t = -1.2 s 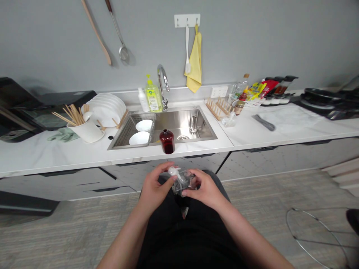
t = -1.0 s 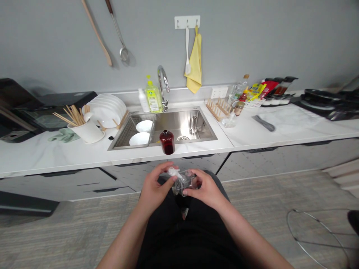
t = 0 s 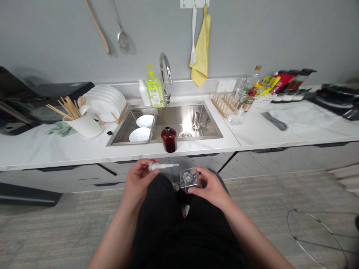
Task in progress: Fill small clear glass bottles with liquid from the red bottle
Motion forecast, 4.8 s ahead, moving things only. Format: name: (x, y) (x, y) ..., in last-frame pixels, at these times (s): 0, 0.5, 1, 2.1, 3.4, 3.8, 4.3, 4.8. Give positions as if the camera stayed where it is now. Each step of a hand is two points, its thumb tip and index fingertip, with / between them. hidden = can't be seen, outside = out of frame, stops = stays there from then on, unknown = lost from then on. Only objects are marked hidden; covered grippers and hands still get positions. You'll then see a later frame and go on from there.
dark red bottle: (169, 140) (169, 140) (169, 140) (169, 140) (164, 102) (163, 109) stops
small clear square glass bottle: (190, 180) (191, 170) (190, 158) (214, 171) (178, 109) (178, 114) stops
white pump cap with tube: (157, 167) (86, 155) (89, 147) (99, 140) stops
left hand: (159, 170)/(152, 165) (89, 152)/(85, 154) (95, 144)/(90, 145) (159, 141)/(146, 128) (170, 110)/(163, 97) (167, 115)/(163, 104) (166, 116)/(167, 104) (165, 115)/(168, 104)
right hand: (188, 189)/(190, 171) (190, 178)/(192, 162) (188, 164)/(191, 153) (213, 179)/(213, 162) (174, 115)/(179, 107) (177, 117)/(179, 112) stops

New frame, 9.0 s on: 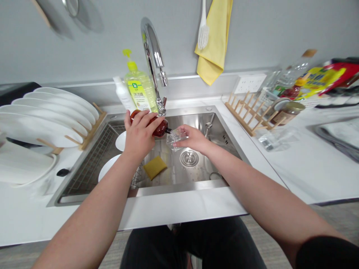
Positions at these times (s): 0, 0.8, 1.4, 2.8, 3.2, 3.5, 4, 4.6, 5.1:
dark red bottle: (149, 123) (148, 123) (149, 123) (148, 122) (145, 121) (144, 119) (143, 114) (140, 111) (142, 105)
left hand: (153, 130)/(164, 118) (153, 129)/(163, 119) (154, 130)/(164, 119) (154, 131)/(166, 118) (151, 130)/(164, 116) (149, 129)/(163, 116) (148, 124)/(165, 113) (147, 126)/(165, 112) (149, 123)/(167, 110)

